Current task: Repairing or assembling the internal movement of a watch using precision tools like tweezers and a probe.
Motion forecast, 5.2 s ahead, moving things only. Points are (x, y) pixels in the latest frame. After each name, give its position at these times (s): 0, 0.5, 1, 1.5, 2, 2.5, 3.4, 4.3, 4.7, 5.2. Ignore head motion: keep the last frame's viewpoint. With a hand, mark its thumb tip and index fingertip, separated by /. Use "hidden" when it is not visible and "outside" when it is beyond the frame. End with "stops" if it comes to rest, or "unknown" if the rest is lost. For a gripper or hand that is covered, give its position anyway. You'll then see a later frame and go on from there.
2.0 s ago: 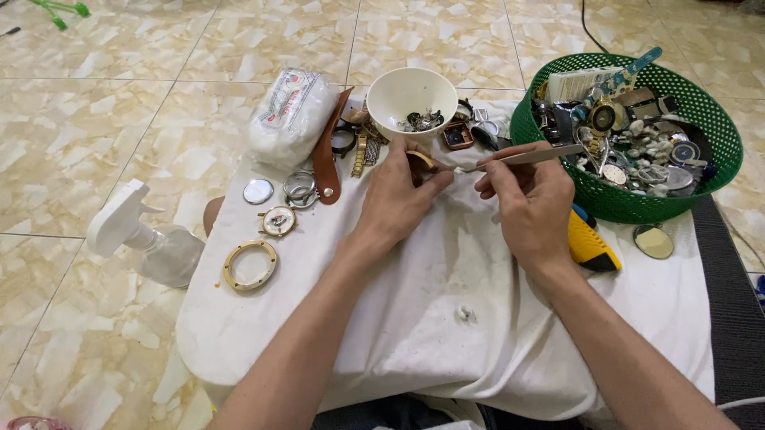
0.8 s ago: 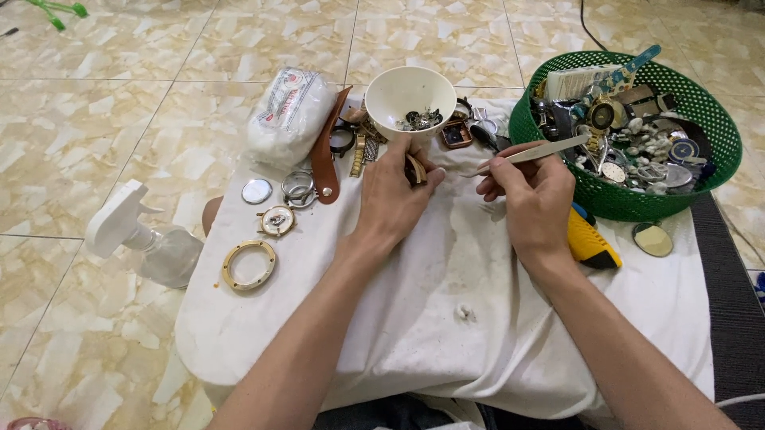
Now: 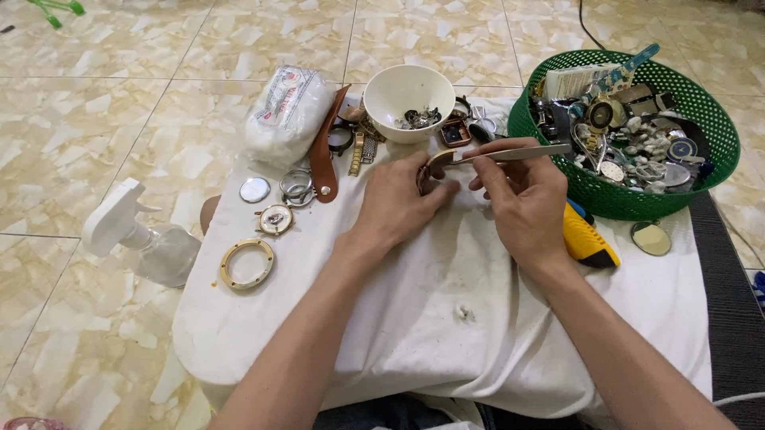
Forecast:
metal tweezers: (514, 154) (515, 155) (515, 153) (505, 160) (497, 164) (503, 162) (507, 159) (497, 159) (493, 159) (498, 156)
left hand: (453, 186)/(436, 182) (444, 163)/(442, 196) (458, 188)/(443, 165) (449, 191)/(440, 171) (452, 188)/(440, 170) (445, 190)/(433, 166) (446, 192)/(435, 171) stops
right hand: (478, 158)/(478, 153) (480, 158)/(483, 152) (479, 159)/(482, 155) (474, 167)/(478, 159) (461, 173)/(463, 165) (470, 166)/(473, 158) (473, 165)/(476, 157) (464, 168)/(467, 161) (462, 168)/(464, 163) (467, 162)/(470, 156)

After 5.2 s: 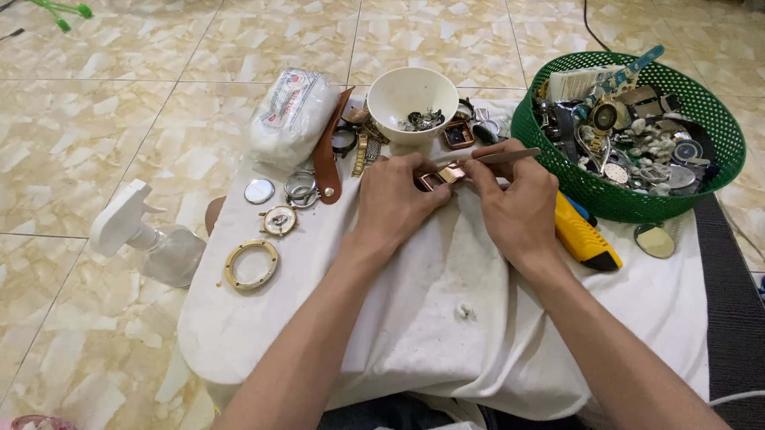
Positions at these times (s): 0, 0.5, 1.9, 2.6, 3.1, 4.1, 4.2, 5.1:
left hand: (449, 188)/(433, 177) (450, 188)/(433, 176) (437, 187)/(434, 165) (435, 185)/(435, 163) (436, 185)/(434, 164) (439, 184)/(433, 164) (439, 184)/(433, 165) (433, 188)/(435, 164)

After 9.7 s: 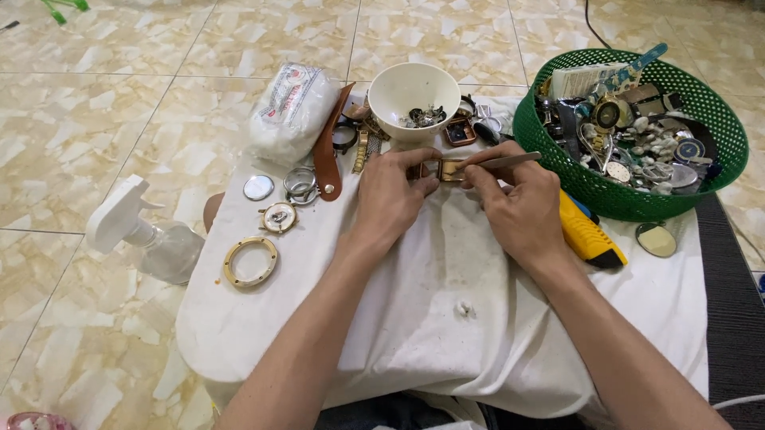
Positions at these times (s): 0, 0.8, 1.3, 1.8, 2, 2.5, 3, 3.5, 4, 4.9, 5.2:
metal tweezers: (502, 162) (499, 163) (494, 149) (492, 126) (497, 136) (498, 141) (498, 136) (495, 138) stops

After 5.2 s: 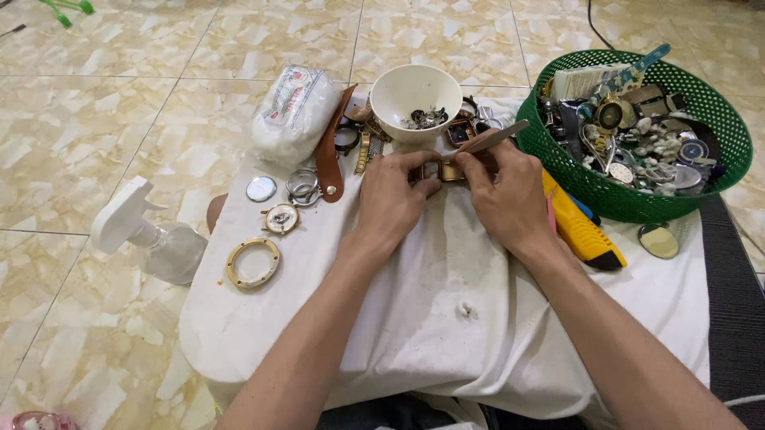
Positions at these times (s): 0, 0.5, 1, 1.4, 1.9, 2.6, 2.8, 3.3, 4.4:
metal tweezers: (490, 140) (491, 140) (487, 142) (486, 143) (488, 149) (488, 150) (493, 149) (500, 148) (506, 170)
right hand: (465, 158)/(461, 154) (467, 157)/(463, 156) (463, 156)/(459, 156) (464, 161)/(461, 160) (463, 170)/(460, 168) (465, 169)/(460, 168) (468, 171)/(465, 168) (477, 172)/(468, 169) (482, 159)/(474, 162)

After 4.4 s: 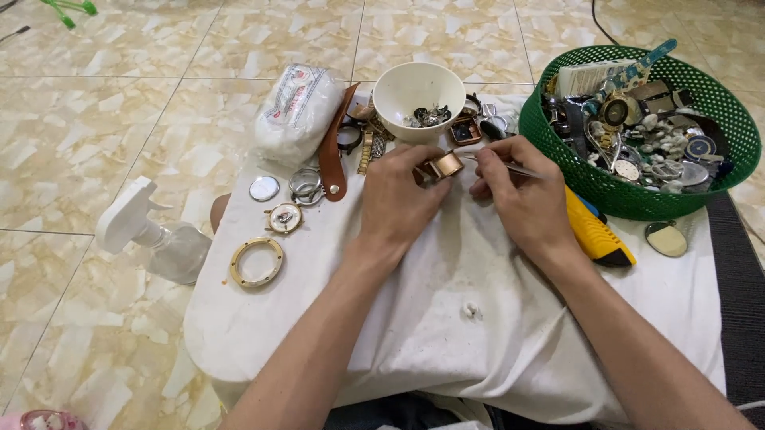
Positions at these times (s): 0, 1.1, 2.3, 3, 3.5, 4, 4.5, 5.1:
metal tweezers: (509, 167) (491, 183) (494, 184) stops
small cotton wad: (466, 156) (451, 197) stops
right hand: (485, 156)/(476, 159) (469, 179)/(471, 178) (468, 180)/(472, 180) (477, 175)/(478, 177) (474, 176)/(477, 177) (475, 176)/(474, 180) (471, 180)/(473, 180) (474, 172)/(477, 177)

